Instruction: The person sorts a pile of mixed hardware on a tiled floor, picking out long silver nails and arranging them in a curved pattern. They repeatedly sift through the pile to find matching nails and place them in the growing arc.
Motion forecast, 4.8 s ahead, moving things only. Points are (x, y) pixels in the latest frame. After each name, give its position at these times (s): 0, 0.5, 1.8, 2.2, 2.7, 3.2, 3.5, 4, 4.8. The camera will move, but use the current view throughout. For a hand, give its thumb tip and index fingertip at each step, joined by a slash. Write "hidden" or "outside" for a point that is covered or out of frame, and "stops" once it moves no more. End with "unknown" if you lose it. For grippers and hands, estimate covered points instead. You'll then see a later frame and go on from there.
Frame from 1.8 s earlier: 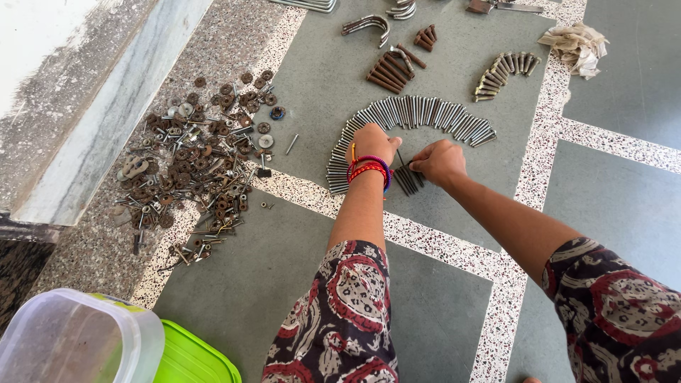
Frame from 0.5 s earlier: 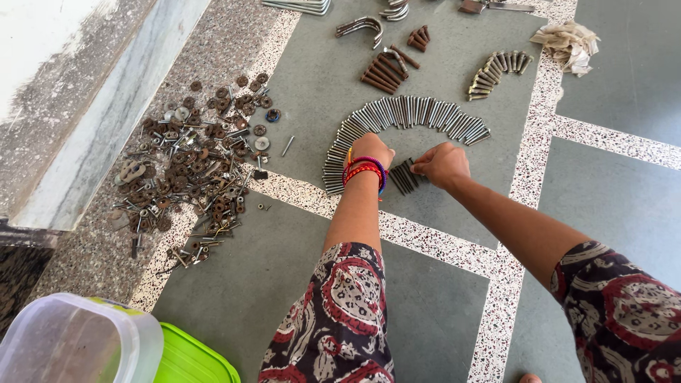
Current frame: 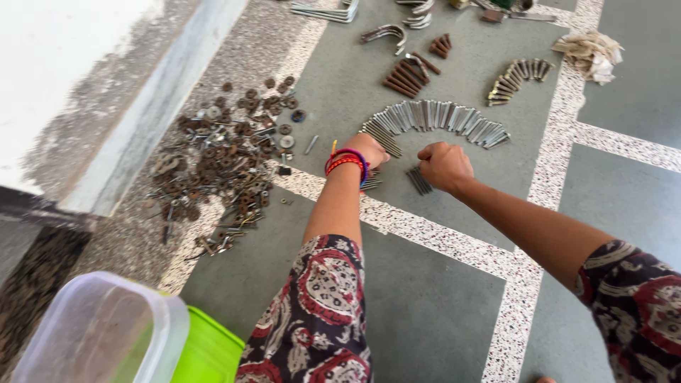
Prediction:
long dark screw: hidden hidden hidden hidden hidden (225, 167) (246, 163) (316, 162) (407, 162)
long dark screw: hidden hidden hidden hidden hidden (215, 165) (222, 156) (296, 147) (386, 141)
left hand: (388, 159)/(384, 159) (271, 163)/(269, 163) (222, 183)/(219, 170) (230, 183)/(223, 177) (233, 185)/(227, 180) (224, 169)/(216, 163) (231, 161)/(224, 155) (305, 158)/(299, 150) (390, 152)/(389, 142)
right hand: (426, 161)/(420, 154) (336, 182)/(330, 180) (238, 167)/(227, 159) (246, 169)/(243, 168) (247, 176)/(245, 173) (240, 165)/(240, 161) (254, 159)/(253, 153) (315, 149)/(313, 148) (404, 153)/(402, 149)

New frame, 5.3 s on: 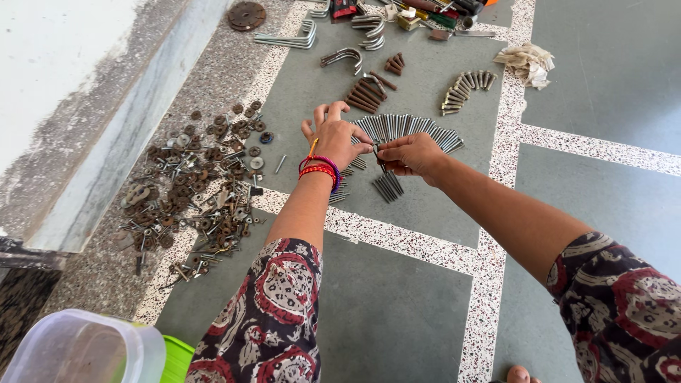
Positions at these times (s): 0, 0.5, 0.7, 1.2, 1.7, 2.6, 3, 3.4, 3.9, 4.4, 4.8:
long dark screw: (381, 162) (389, 162) (398, 163) (406, 174) (404, 170) hidden hidden (409, 169) stops
long dark screw: (365, 144) (376, 145) (384, 148) hidden hidden hidden hidden hidden hidden hidden hidden
long dark screw: hidden hidden hidden hidden hidden hidden hidden hidden hidden (211, 199) (223, 182)
left hand: (370, 154)/(369, 145) (380, 154)/(379, 145) (384, 157)/(383, 148) (378, 167)/(382, 166) (378, 167)/(379, 168) (364, 166)/(369, 165) (325, 172)/(325, 169) (245, 208)/(240, 198) (217, 208)/(211, 196) (218, 204)/(213, 200) (235, 184)/(226, 180)
right hand: (381, 153)/(380, 154) (388, 155)/(388, 155) (396, 156)/(395, 157) (404, 172)/(409, 169) (403, 167)/(404, 168) (403, 167)/(395, 163) (350, 178)/(342, 176) (307, 193)/(301, 193) (264, 198)/(260, 198) (266, 194)/(262, 193) (272, 176)/(269, 167)

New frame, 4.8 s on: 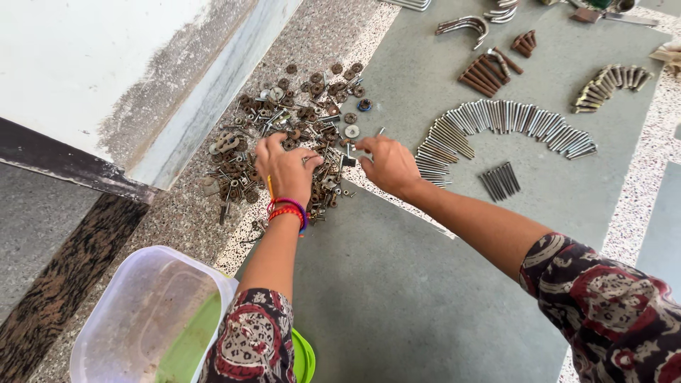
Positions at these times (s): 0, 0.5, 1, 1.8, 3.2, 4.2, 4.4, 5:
long dark screw: (312, 157) (417, 157) (496, 168) (518, 177) (519, 177) hidden hidden hidden
left hand: (322, 161)/(314, 155) (413, 148)/(404, 142) (493, 149)/(483, 150) (505, 137)/(496, 145) (466, 142)/(451, 150) (304, 185)/(297, 181) (290, 178)/(284, 176) (274, 187)/(288, 175)
right hand: (362, 159)/(359, 148) (428, 154)/(422, 149) (501, 166)/(497, 164) (523, 178)/(524, 177) (530, 161)/(511, 153) (373, 177)/(367, 172) (339, 164)/(340, 162) (322, 156)/(325, 157)

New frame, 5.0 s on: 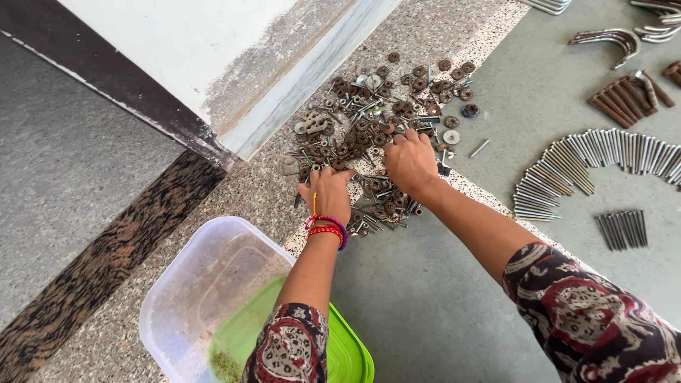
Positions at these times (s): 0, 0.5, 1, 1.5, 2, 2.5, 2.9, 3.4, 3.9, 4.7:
long dark screw: hidden (375, 175) (388, 180) (407, 183) (416, 201) (473, 177) (606, 204) (602, 213) (608, 215) hidden
left hand: (338, 183)/(354, 172) (351, 186)/(351, 187) (355, 191)/(354, 185) (397, 194)/(399, 186) (401, 202)/(401, 191) (456, 182)/(462, 168) (567, 211)/(568, 205) (568, 224)/(570, 195) (577, 229)/(576, 201) (583, 228)/(584, 209)
right hand: (392, 159)/(395, 160) (388, 165)/(390, 162) (418, 181)/(420, 177) (419, 177)/(417, 174) (421, 201)/(417, 205) (479, 189)/(474, 185) (608, 217)/(613, 213) (605, 219)/(610, 216) (612, 217)/(619, 218) (607, 223)/(599, 197)

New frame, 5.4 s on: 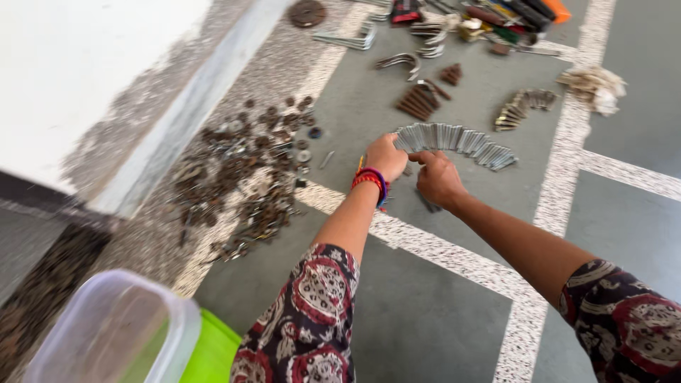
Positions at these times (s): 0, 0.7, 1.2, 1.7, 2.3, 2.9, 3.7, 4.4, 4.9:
long dark screw: hidden hidden hidden hidden (294, 187) (357, 187) (460, 176) (450, 181) (451, 184)
left hand: (397, 151)/(394, 136) (228, 214)/(224, 211) (242, 221)/(247, 213) (235, 227)/(237, 227) (263, 198)/(262, 197) (339, 190)/(340, 187) (427, 198)/(422, 183) (430, 205)/(411, 179) (430, 208)/(410, 184)
right hand: (425, 171)/(413, 157) (294, 225)/(281, 213) (280, 203)/(262, 198) (275, 210)/(270, 204) (302, 194)/(303, 187) (364, 192)/(362, 192) (463, 188)/(467, 187) (455, 187)/(458, 185) (455, 182)/(442, 167)

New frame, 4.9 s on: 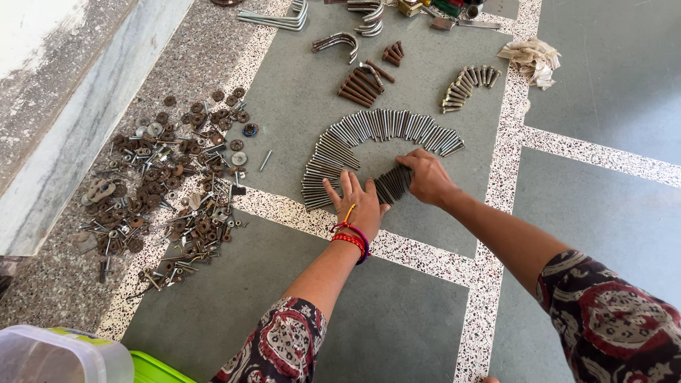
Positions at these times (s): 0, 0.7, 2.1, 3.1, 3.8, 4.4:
left hand: (388, 206)/(366, 181) (382, 202)/(367, 183) (206, 256)/(205, 238) (200, 251)/(198, 246) (197, 242)/(208, 229) (253, 207)/(249, 206)
right hand: (414, 175)/(400, 159) (413, 177)/(398, 165) (231, 253)/(230, 242) (221, 255)/(216, 238) (230, 260)/(243, 245) (256, 202)/(257, 192)

